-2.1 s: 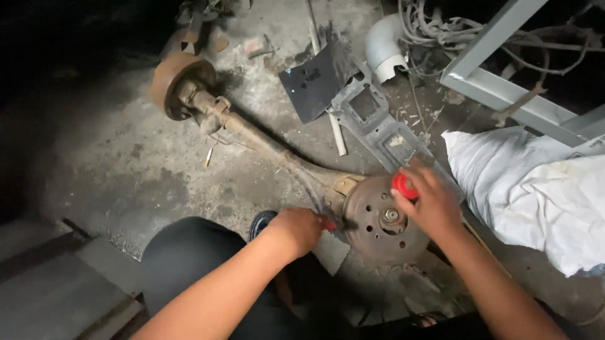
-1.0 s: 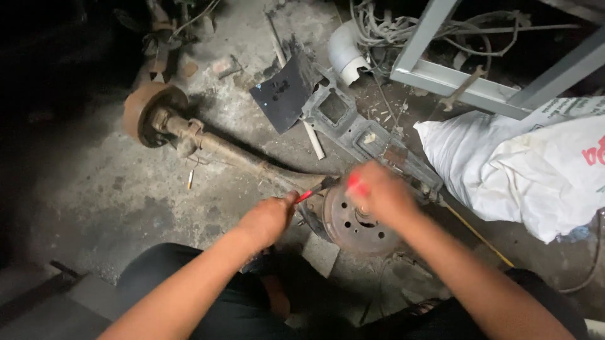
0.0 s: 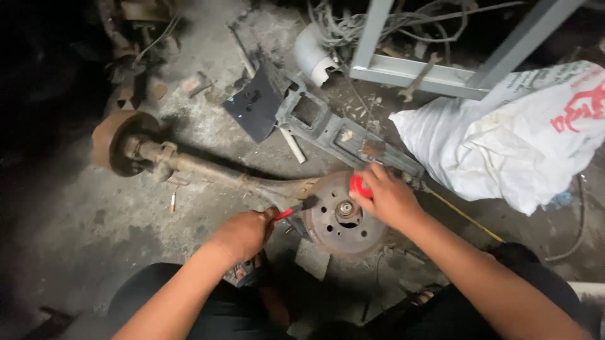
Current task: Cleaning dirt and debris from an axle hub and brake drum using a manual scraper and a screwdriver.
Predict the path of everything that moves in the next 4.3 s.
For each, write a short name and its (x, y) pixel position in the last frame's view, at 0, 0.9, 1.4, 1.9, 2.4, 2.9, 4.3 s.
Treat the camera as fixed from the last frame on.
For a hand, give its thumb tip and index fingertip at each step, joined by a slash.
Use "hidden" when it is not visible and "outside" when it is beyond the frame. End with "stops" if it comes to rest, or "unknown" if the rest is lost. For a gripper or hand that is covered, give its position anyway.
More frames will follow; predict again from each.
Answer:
red-handled flat brush: (284, 214) (339, 221) (341, 229) (331, 211) (321, 220) (316, 204) (283, 195)
red wire cup brush: (361, 186) (400, 227) (386, 244) (374, 254) (391, 210) (357, 233) (337, 166)
left hand: (267, 227)/(272, 218) (323, 223)/(311, 234) (329, 236)/(311, 239) (312, 213)/(303, 217) (306, 218)/(310, 220) (304, 207)/(291, 212) (276, 210)/(279, 217)
right hand: (353, 198)/(357, 178) (391, 238)/(398, 219) (382, 253)/(385, 237) (368, 261)/(365, 242) (385, 222)/(386, 199) (354, 242)/(346, 222) (329, 178)/(332, 159)

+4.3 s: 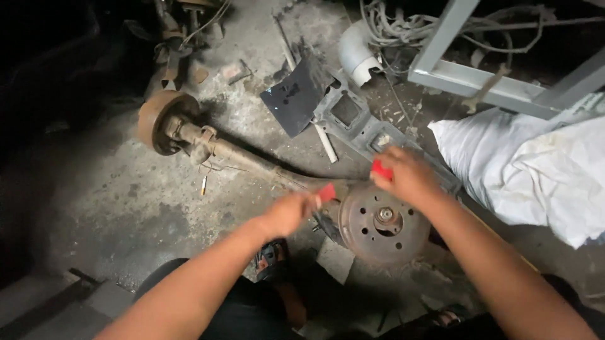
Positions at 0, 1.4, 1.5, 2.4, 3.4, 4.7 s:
red-handled flat brush: (325, 194) (299, 200) (302, 196) (337, 190) (344, 191) (342, 189)
red wire cup brush: (382, 170) (340, 211) (343, 209) (423, 199) (439, 262) (428, 237)
left hand: (318, 208)/(318, 216) (290, 204)/(280, 208) (292, 201)/(283, 203) (315, 203)/(327, 198) (367, 215)/(346, 217) (359, 208)/(344, 214)
right hand: (373, 181)/(377, 163) (357, 192)/(361, 175) (339, 222)/(338, 203) (413, 208)/(414, 185) (437, 232)/(426, 247) (425, 216)/(423, 220)

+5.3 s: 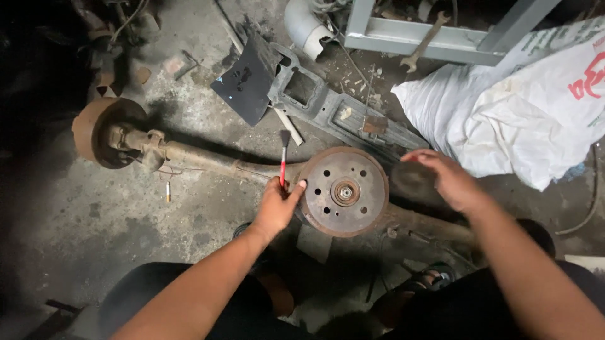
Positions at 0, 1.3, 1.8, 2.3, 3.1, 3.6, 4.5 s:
red-handled flat brush: (283, 170) (285, 227) (299, 219) (313, 231) (366, 256) (345, 245) (357, 232)
red wire cup brush: (413, 179) (332, 170) (357, 207) (369, 213) (392, 206) (371, 215) (411, 214)
left hand: (307, 185)/(291, 196) (262, 234)/(254, 245) (272, 226)/(266, 244) (297, 230)/(283, 244) (351, 266)/(352, 264) (349, 258)/(344, 247) (354, 245)/(351, 236)
right hand: (426, 162)/(409, 161) (318, 183)/(321, 156) (357, 221)/(351, 197) (366, 226)/(378, 231) (390, 207)/(394, 199) (369, 223)/(378, 209) (406, 222)/(414, 216)

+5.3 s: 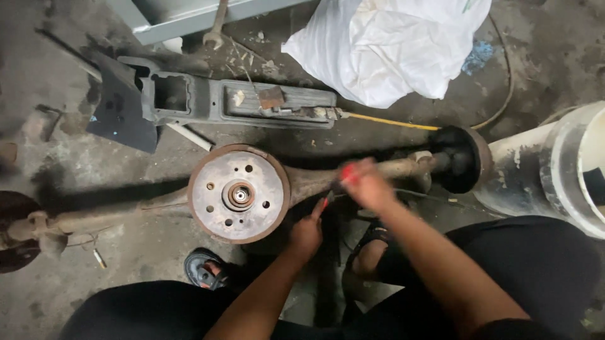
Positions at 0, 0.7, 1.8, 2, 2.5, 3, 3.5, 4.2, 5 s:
red-handled flat brush: (324, 203) (323, 189) (307, 189) (307, 191) (303, 211) (294, 221) (293, 214) (311, 200) (328, 191)
red wire cup brush: (349, 175) (348, 174) (394, 159) (327, 180) (312, 179) (304, 186) (346, 170) (343, 183) (358, 179)
left hand: (317, 222)/(322, 201) (316, 209)/(325, 185) (309, 204)/(308, 203) (307, 206)/(304, 199) (295, 222)/(294, 221) (294, 235)/(288, 221) (292, 223)/(292, 217) (309, 215)/(309, 213) (321, 207)/(320, 198)
right hand: (348, 185)/(354, 171) (348, 179)/(357, 171) (387, 162)/(399, 161) (330, 179)/(335, 174) (313, 185)/(317, 170) (308, 188)/(310, 175) (314, 195)/(321, 180) (344, 185)/(354, 179) (358, 183)/(368, 176)

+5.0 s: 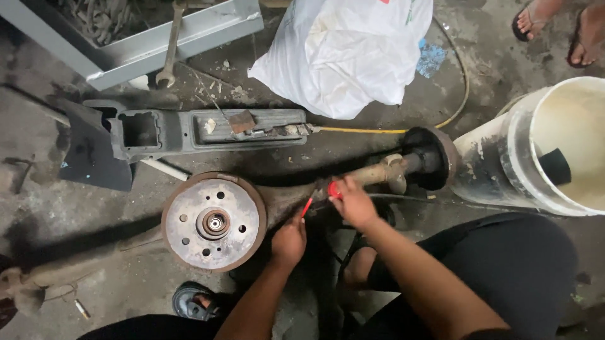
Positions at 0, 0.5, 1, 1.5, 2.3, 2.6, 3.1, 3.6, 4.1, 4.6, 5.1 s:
red-handled flat brush: (307, 206) (308, 206) (322, 187) (324, 200) (314, 243) (317, 230) (310, 208) (304, 220) (298, 228) (273, 239) (282, 239)
red wire cup brush: (336, 190) (374, 169) (354, 180) (370, 171) (373, 169) (371, 172) (350, 186) (337, 184) (339, 173) (308, 182) (292, 198)
left hand: (303, 223)/(301, 214) (301, 226)/(306, 204) (317, 207)/(323, 187) (315, 216)/(322, 203) (292, 264)/(316, 237) (303, 251)/(319, 226) (301, 230)/(307, 208) (298, 243)/(305, 220) (291, 245)/(297, 226) (272, 255)/(273, 242) (280, 258)/(289, 249)
right hand: (336, 193)/(344, 186) (364, 180)/(374, 166) (352, 188)/(359, 172) (361, 181)/(371, 172) (363, 174)/(371, 163) (360, 180)/(369, 172) (355, 178)/(363, 173) (350, 182)/(355, 182) (325, 182)/(337, 177) (303, 188)/(311, 181) (296, 204)/(301, 187)

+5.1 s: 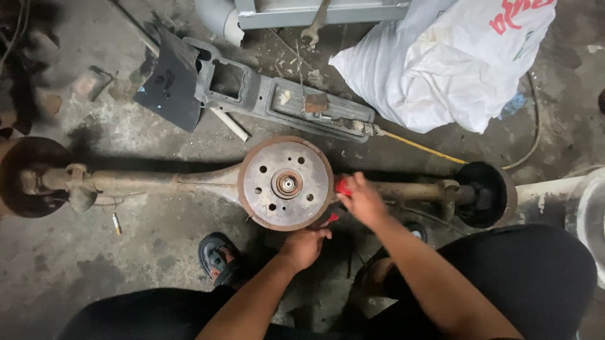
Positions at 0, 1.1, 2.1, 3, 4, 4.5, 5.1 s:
red-handled flat brush: (332, 219) (348, 196) (351, 210) (298, 188) (318, 170) (315, 169) (331, 198)
red wire cup brush: (343, 186) (357, 215) (355, 241) (298, 247) (272, 188) (280, 190) (271, 181)
left hand: (326, 235)/(336, 231) (370, 236)/(354, 212) (359, 247)/(345, 232) (304, 274)/(299, 215) (276, 207)/(272, 178) (280, 203)/(269, 174) (281, 198)/(266, 167)
right hand: (346, 193)/(355, 179) (352, 229)/(357, 210) outside/(308, 337) (310, 197)/(297, 184) (308, 173)/(295, 162) (308, 174)/(301, 161) (323, 195)/(318, 198)

